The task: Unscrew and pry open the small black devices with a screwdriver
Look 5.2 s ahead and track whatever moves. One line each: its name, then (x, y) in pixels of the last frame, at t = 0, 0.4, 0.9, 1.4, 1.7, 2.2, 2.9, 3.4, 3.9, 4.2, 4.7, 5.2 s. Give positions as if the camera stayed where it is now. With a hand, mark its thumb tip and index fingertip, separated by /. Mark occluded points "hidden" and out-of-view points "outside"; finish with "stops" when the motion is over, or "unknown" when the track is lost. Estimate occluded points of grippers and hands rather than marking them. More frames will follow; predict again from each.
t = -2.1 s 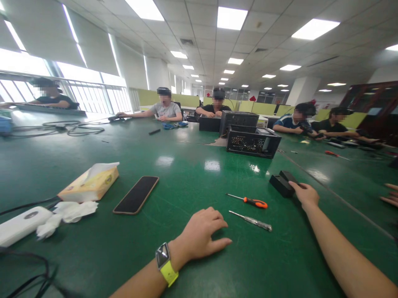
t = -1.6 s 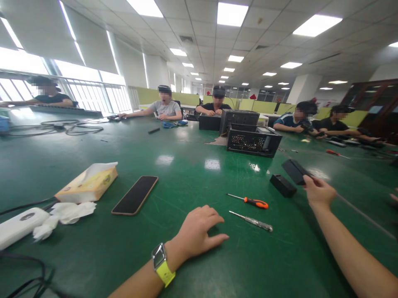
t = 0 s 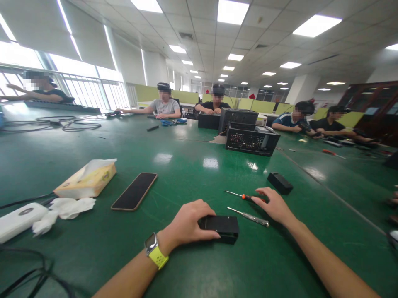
orange and black screwdriver: (248, 197) (248, 197) (248, 197) (248, 198) (249, 197) (256, 202) (257, 203) (257, 203) (257, 203) (255, 201) (252, 196) (251, 198)
right hand: (254, 198)/(254, 195) (254, 202)/(256, 206) (255, 220)/(257, 216) (255, 207)/(258, 208) (256, 201)/(257, 198) (265, 191)/(261, 193) (267, 194)/(264, 192) (268, 194)/(265, 193) (267, 195)/(264, 194) (262, 194)/(259, 190) (255, 195)/(253, 191) (256, 197)/(252, 192)

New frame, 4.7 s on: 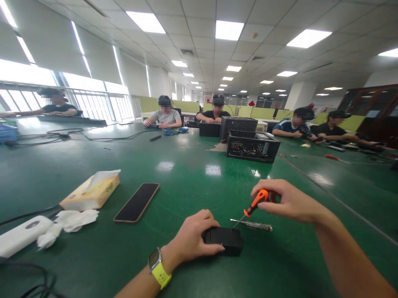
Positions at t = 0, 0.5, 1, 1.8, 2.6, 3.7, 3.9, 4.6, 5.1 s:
orange and black screwdriver: (252, 207) (252, 209) (254, 211) (245, 218) (245, 218) (243, 221) (245, 221) (244, 219) (240, 223)
left hand: (223, 253)/(220, 232) (224, 252)/(221, 231) (224, 252)/(221, 231) (225, 255)/(221, 232) (225, 254)/(221, 231) (224, 254)/(221, 232) (223, 254)/(219, 233) (216, 251)/(213, 233) (217, 250)/(212, 233)
right hand: (256, 205)/(254, 202) (257, 207)/(253, 202) (255, 204)/(266, 206) (248, 208)/(250, 209) (249, 208)/(251, 209) (250, 219)/(248, 212) (250, 216)/(251, 211) (250, 213)/(252, 210) (242, 219)/(256, 216)

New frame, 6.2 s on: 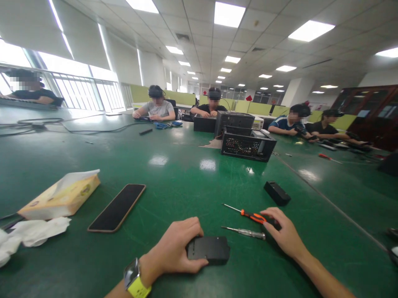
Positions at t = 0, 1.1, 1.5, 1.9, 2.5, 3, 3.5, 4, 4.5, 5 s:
small black box device: (208, 249) (210, 251) (211, 251) (209, 253) (209, 252) (209, 252) (207, 253) (205, 252) (207, 255) (280, 227)
clear-handled tester screwdriver: (245, 233) (252, 241) (252, 240) (255, 238) (254, 239) (255, 245) (249, 251) (243, 252) (243, 237) (300, 224)
left hand: (207, 263)/(202, 244) (209, 260)/(203, 242) (209, 260)/(203, 243) (209, 261)/(202, 243) (209, 261)/(202, 243) (209, 259)/(202, 243) (210, 260)/(202, 243) (208, 258)/(203, 241) (209, 262)/(204, 243) (200, 232)/(199, 221)
right hand: (263, 223)/(259, 218) (260, 236)/(261, 240) (259, 237)/(260, 241) (263, 235)/(263, 239) (263, 236)/(263, 240) (264, 242)/(266, 248) (255, 249)/(258, 257) (249, 257)/(251, 260) (231, 253)/(226, 229) (280, 221)/(281, 214)

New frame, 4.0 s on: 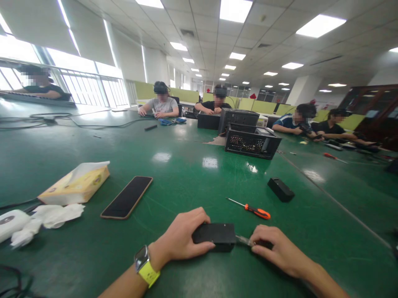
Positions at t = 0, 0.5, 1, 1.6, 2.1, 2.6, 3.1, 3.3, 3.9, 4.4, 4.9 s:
small black box device: (214, 236) (217, 238) (291, 207) (316, 212) (315, 212) (320, 214) stops
small black box device: (281, 190) (281, 190) (281, 190) (281, 190) (281, 190) (281, 187) (224, 239) (223, 242) stops
orange and black screwdriver: (252, 209) (252, 209) (252, 209) (252, 209) (252, 209) (252, 209) (252, 209) (252, 209) (249, 207) (267, 190) (250, 202)
clear-handled tester screwdriver: (248, 242) (248, 228) (305, 217) (333, 216) (331, 212) (279, 182) (236, 238) (238, 232) (247, 228) stops
left hand: (214, 246)/(210, 230) (215, 249)/(210, 232) (206, 221)/(205, 211) (206, 221)/(207, 217) (206, 222)/(207, 219) (207, 223)/(207, 220) (220, 255)/(219, 223) (219, 256)/(217, 232) (219, 258)/(218, 231) (219, 251)/(219, 233) (220, 251)/(220, 232)
right hand: (254, 247)/(255, 251) (236, 243)/(231, 221) (285, 214)/(285, 208) (313, 208)/(323, 210) (314, 205)/(327, 208) (279, 188)/(287, 190) (231, 253)/(233, 240) (231, 250)/(228, 230) (251, 211)/(250, 209) (270, 186)/(268, 185) (247, 194)/(248, 192)

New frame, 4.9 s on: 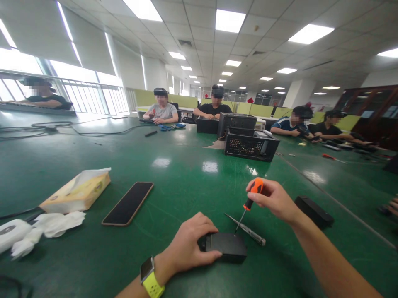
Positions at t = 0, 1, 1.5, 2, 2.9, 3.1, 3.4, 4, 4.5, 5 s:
orange and black screwdriver: (249, 204) (253, 212) (254, 211) (257, 213) (257, 215) stops
right hand: (247, 196)/(248, 194) (256, 204)/(254, 202) (261, 205)/(260, 203) (264, 208)/(259, 203) (264, 211)/(266, 209) (263, 210)/(267, 209) (262, 207)/(276, 211) (261, 209)/(284, 215) (262, 211)/(277, 214) (260, 211)/(274, 213)

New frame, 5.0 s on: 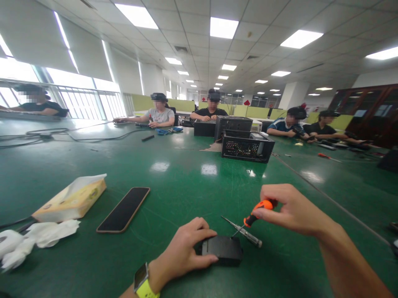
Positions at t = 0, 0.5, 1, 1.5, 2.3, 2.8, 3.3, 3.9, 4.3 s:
right hand: (253, 213)/(268, 214) (255, 212)/(248, 207) (251, 214)/(246, 206) (251, 213)/(248, 205) (256, 212)/(246, 203) (252, 211)/(243, 201) (249, 212)/(243, 202) stops

